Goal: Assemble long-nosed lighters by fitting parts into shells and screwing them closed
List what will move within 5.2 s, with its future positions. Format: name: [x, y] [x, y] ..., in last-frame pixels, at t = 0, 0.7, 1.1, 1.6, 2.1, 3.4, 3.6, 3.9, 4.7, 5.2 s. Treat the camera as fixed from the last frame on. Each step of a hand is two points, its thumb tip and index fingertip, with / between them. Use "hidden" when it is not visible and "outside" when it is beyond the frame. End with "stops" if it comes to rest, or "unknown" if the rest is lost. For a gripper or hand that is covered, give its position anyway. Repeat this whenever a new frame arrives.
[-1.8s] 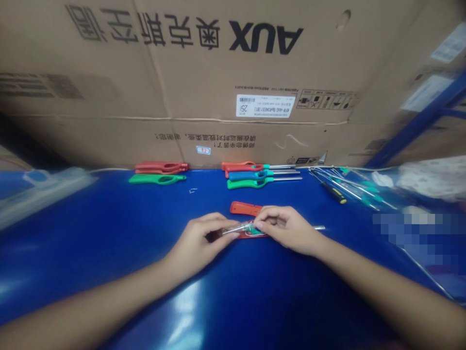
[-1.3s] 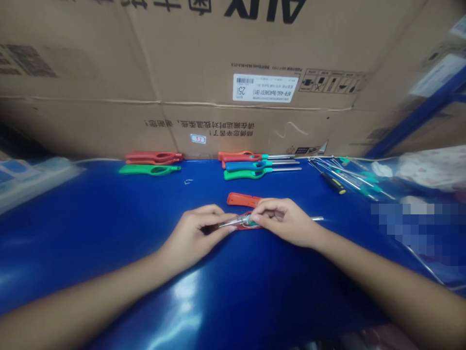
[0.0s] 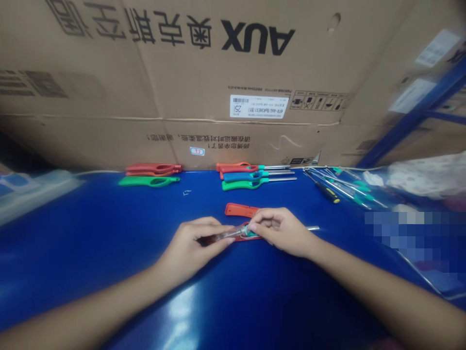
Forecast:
right hand: [245, 228]/[250, 230] [245, 230]/[250, 234] [245, 229]/[251, 233] [245, 230]/[248, 233] [244, 228]/[249, 232] [265, 234]/[267, 233] [266, 234]/[268, 233] [263, 234]/[264, 233] [266, 228]/[265, 233] [266, 231]/[267, 236]

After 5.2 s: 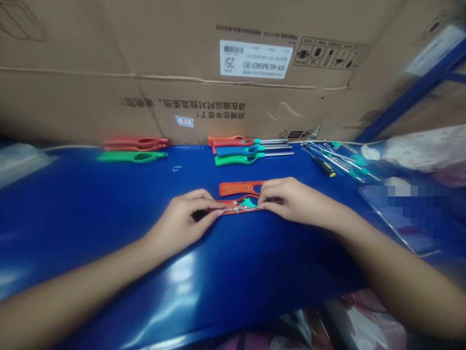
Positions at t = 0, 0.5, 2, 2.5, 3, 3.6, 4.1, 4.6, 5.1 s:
orange lighter shell cover: [241, 188] [241, 188] [241, 188] [241, 188] [240, 188] [235, 202] stops
left hand: [223, 210]/[231, 206] [222, 212]/[230, 208] [223, 214]/[229, 210] [223, 213]/[229, 211] [221, 215]/[229, 210] [222, 212]/[230, 190] [226, 218]/[229, 198] [223, 212]/[224, 198] [225, 214]/[227, 203]
right hand: [260, 205]/[261, 210] [253, 210]/[256, 211] [255, 209]/[260, 212] [253, 208]/[258, 212] [263, 196]/[259, 194] [252, 189]/[253, 192] [250, 196]/[246, 190] [258, 209]/[251, 195] [260, 206]/[251, 201]

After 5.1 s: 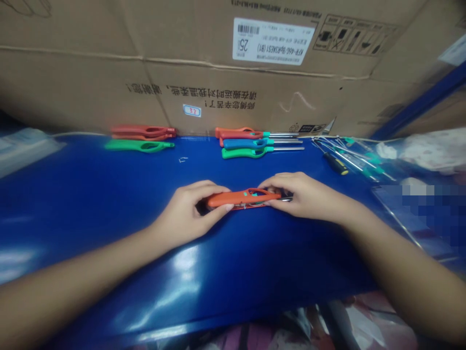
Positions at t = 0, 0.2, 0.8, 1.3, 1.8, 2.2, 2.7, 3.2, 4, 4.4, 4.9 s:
orange long-nosed lighter body: [245, 203] [245, 202] [246, 200] [247, 200] [246, 200] [245, 194] [244, 195] [243, 199] [237, 204] [239, 212] [239, 200]
left hand: [232, 207]/[234, 196] [232, 207]/[233, 196] [232, 209]/[234, 193] [231, 209]/[236, 194] [231, 212]/[236, 197] [232, 210]/[235, 190] [229, 207]/[234, 198] [230, 211]/[236, 203] [238, 215]/[241, 195] [235, 221]/[248, 208] [231, 209]/[240, 198]
right hand: [268, 201]/[258, 196] [268, 201]/[258, 195] [271, 205]/[275, 197] [273, 207]/[281, 199] [271, 202]/[279, 198] [269, 189]/[277, 188] [267, 196]/[279, 195] [262, 203]/[264, 196] [257, 209]/[247, 200] [254, 218]/[251, 211] [263, 204]/[265, 204]

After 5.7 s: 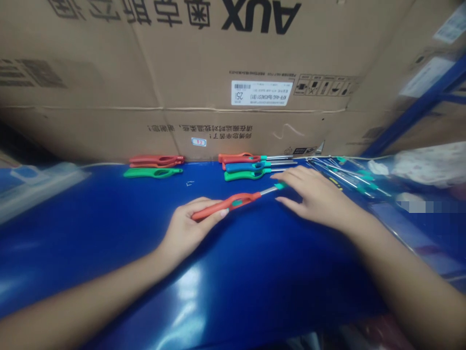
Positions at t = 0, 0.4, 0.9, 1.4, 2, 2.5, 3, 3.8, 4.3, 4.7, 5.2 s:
orange long-nosed lighter body: [230, 204] [233, 212] [231, 216] [233, 217] [244, 215] [245, 217] [247, 218] [242, 218] [236, 221] [237, 222] [243, 222]
black and yellow screwdriver: [333, 180] [333, 180] [333, 180] [333, 180] [333, 180] [333, 180] [333, 180] [271, 189] [226, 196] [218, 193] [237, 185]
small green nozzle collar: [280, 186] [266, 205] [262, 213] [263, 210] [273, 206] [273, 210] [273, 206] [271, 208] [272, 210] [273, 211] [274, 213]
left hand: [229, 212]/[229, 207] [233, 220]/[233, 218] [231, 220]/[227, 228] [235, 225]/[237, 221] [232, 225]/[233, 210] [230, 226]/[234, 214] [234, 230]/[236, 214] [225, 229]/[234, 215] [229, 230]/[237, 218] stops
right hand: [279, 198]/[271, 180] [270, 209]/[266, 204] [265, 216]/[261, 214] [264, 213]/[260, 211] [272, 210]/[271, 208] [273, 211]/[273, 214] [281, 187]/[281, 174] unknown

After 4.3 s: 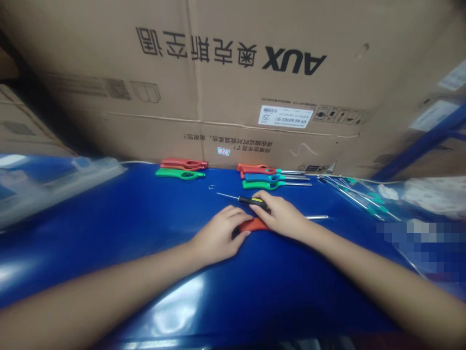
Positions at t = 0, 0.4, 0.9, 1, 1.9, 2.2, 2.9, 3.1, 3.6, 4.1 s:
orange long-nosed lighter body: [256, 225] [257, 226] [263, 226] [266, 227] stops
black and yellow screwdriver: [249, 201] [240, 198] [261, 192] [271, 192] [283, 200] [283, 201] [283, 199] [284, 198] [286, 201] [289, 199]
left hand: [250, 232]/[256, 223] [249, 232]/[258, 223] [250, 234]/[259, 223] [252, 237]/[261, 225] [247, 209]/[245, 203] [247, 209]/[243, 206] [243, 200]/[243, 198] [242, 199]/[244, 198] [249, 211]/[247, 202] [250, 212]/[247, 210]
right hand: [252, 208]/[253, 207] [243, 202]/[244, 201] [264, 193]/[265, 193] [276, 190]/[276, 191] [291, 198]/[288, 199] [291, 199]/[288, 199] [291, 198]/[287, 198] [292, 196]/[288, 197] [294, 197]/[291, 200] [297, 195]/[294, 198]

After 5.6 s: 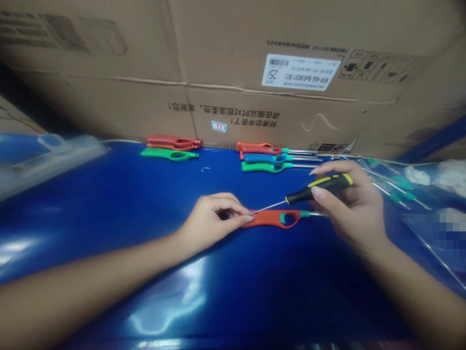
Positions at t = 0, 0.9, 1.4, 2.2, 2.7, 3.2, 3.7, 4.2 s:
orange long-nosed lighter body: [270, 219] [270, 219] [271, 231] stops
black and yellow screwdriver: [307, 193] [318, 181] [296, 192] [289, 200] [282, 197] [292, 203] [289, 210] [291, 208]
left hand: [253, 217]/[251, 218] [259, 231]/[258, 208] [259, 248]/[265, 229] stops
right hand: [311, 188]/[314, 175] [297, 195]/[344, 148] [274, 206]/[305, 158] [273, 216]/[293, 173] [280, 212]/[281, 167] [285, 215]/[285, 176] [294, 218]/[284, 180] [291, 211]/[283, 183]

